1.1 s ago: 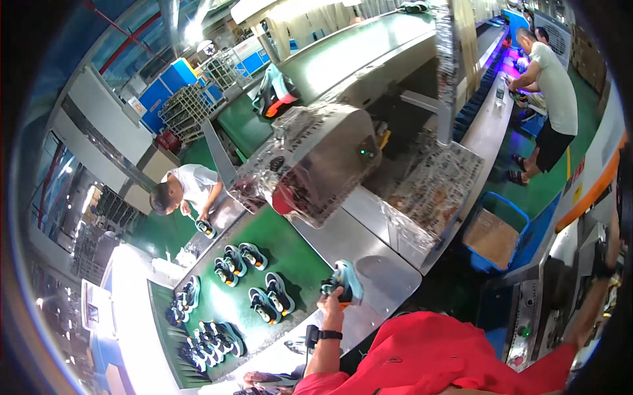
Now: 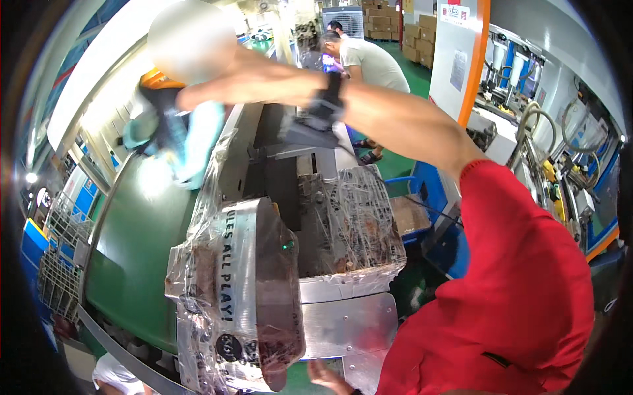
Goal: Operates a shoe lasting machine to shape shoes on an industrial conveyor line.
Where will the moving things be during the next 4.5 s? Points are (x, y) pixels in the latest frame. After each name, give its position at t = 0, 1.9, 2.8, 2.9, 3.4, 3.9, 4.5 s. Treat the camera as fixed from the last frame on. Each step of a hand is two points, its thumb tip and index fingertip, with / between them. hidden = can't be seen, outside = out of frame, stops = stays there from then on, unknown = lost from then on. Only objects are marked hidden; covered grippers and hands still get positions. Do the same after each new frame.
black and turquoise sneaker: (183, 128) (356, 211) (581, 222) (586, 233) (590, 218) (541, 188) (545, 183)
black and turquoise sneaker: hidden (545, 187) (545, 187) (545, 187) (539, 186) (519, 190) (475, 254)
left hand: (322, 357)/(314, 356) (384, 243)/(352, 235) (547, 196)/(535, 190) (543, 192)/(532, 184) (537, 186)/(534, 184) (512, 203)/(500, 197) (471, 278)/(459, 275)
right hand: (194, 108)/(200, 101) (383, 221)/(374, 192) (577, 236)/(581, 230) (584, 244)/(589, 239) (591, 224)/(595, 225) (541, 185)/(545, 186) (492, 243)/(493, 238)

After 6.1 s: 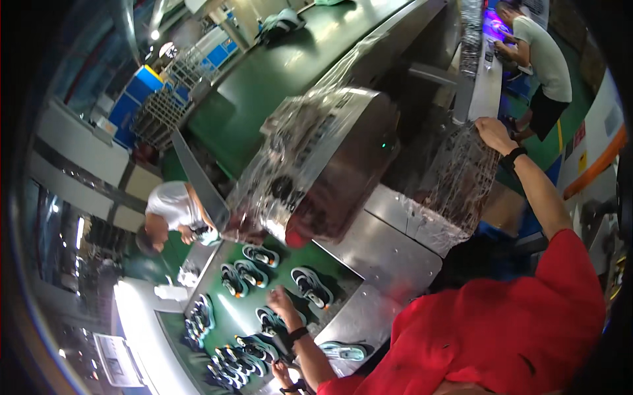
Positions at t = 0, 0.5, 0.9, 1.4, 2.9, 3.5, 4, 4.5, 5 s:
black and turquoise sneaker: (312, 286) (312, 286) (312, 286) (312, 286) (307, 284) hidden hidden (278, 313) (278, 313)
black and turquoise sneaker: (280, 26) (280, 26) (280, 26) (258, 36) (468, 153) (451, 155) (446, 145) (567, 241) hidden
left hand: (279, 287)/(279, 289) (175, 108)/(162, 103) (224, 68)/(234, 45) (228, 47)/(229, 26) (326, 292)/(307, 297) (300, 261)/(290, 263) (371, 261)/(371, 255) (516, 275)/(506, 236) (601, 304)/(598, 294)
right hand: (478, 123)/(481, 128) (470, 129)/(474, 134) (468, 133)/(472, 132) (469, 128)/(473, 124) (477, 165)/(462, 132) (458, 171)/(459, 135) (460, 171)/(464, 135) (556, 272)/(575, 240) unknown

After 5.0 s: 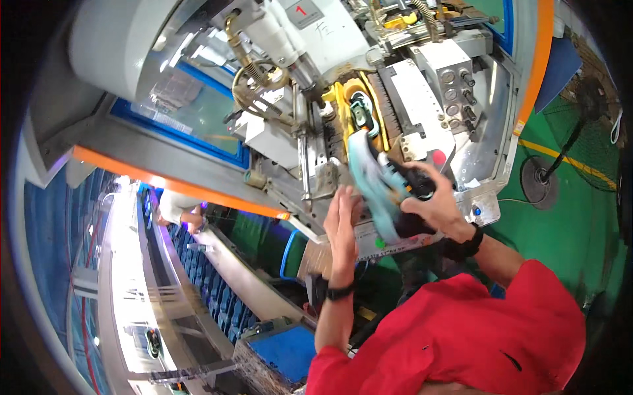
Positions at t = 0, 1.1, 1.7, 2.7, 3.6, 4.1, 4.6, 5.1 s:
black and turquoise sneaker: (391, 188) (365, 113) (341, 130) hidden hidden hidden hidden hidden
black and turquoise sneaker: (362, 112) (337, 196) (326, 319) outside outside outside outside outside
left hand: (343, 198)/(342, 189) (333, 226)/(331, 215) (350, 335)/(341, 331) outside outside outside outside outside
right hand: (405, 205)/(406, 169) (361, 103)/(370, 95) (345, 184)/(339, 176) (199, 376)/(195, 376) outside outside outside outside

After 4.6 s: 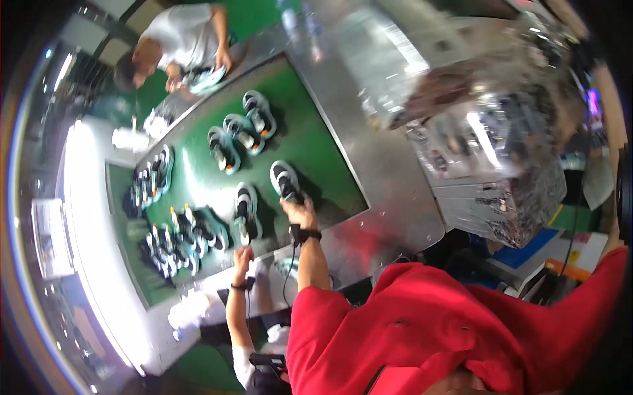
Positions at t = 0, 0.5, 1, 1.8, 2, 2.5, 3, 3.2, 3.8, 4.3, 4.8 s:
black and turquoise sneaker: hidden hidden (543, 367) outside outside (516, 363) (523, 367) (523, 367) hidden hidden hidden
black and turquoise sneaker: hidden hidden outside (518, 369) (520, 370) (550, 358) (529, 322) (516, 329) (438, 269) (325, 148) (276, 102)
left hand: (307, 197)/(284, 194) (446, 213)/(457, 206) (540, 341)/(537, 341) (509, 362)/(521, 351) (515, 361)/(518, 355) (536, 327)/(541, 314) (482, 305)/(495, 295) (477, 309)/(478, 299) (406, 251)/(402, 243) (324, 151)/(318, 150) (292, 112)/(272, 118)

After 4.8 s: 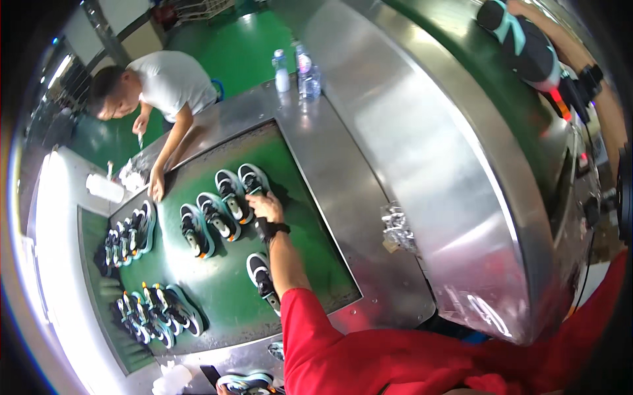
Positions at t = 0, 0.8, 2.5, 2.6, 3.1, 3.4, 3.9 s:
black and turquoise sneaker: (524, 49) hidden outside outside (521, 393) outside outside
black and turquoise sneaker: hidden hidden outside outside (529, 350) (519, 356) (516, 361)
left hand: (270, 191)/(249, 196) (567, 259)/(563, 218) (515, 393)/(515, 391) (517, 391)/(517, 388) (527, 355)/(527, 344) (519, 358)/(515, 354) (515, 363)/(512, 357)

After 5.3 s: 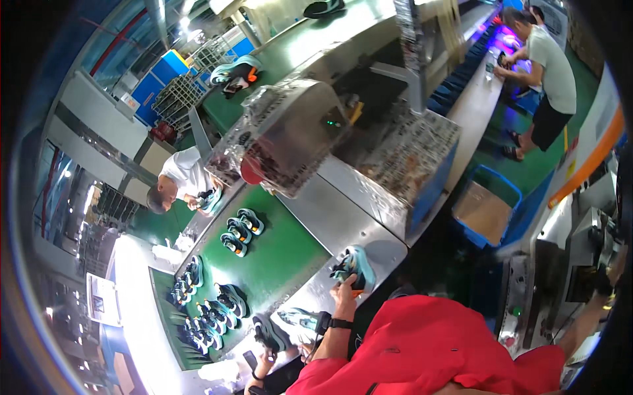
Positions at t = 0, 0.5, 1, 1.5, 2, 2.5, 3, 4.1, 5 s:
black and turquoise sneaker: hidden hidden hidden hidden (588, 308) (588, 308) (583, 310) (531, 263) (522, 280)
black and turquoise sneaker: (354, 270) (282, 218) (256, 211) stops
black and turquoise sneaker: (235, 75) (235, 75) (239, 60) (245, 35) (551, 212) hidden hidden hidden hidden
left hand: (355, 274)/(351, 272) (285, 224)/(281, 225) (287, 223)/(275, 225) (343, 196)/(356, 190) (521, 201)/(534, 202) (584, 304)/(581, 299) (584, 308)/(587, 298) (520, 264)/(517, 252) (510, 285)/(507, 274)

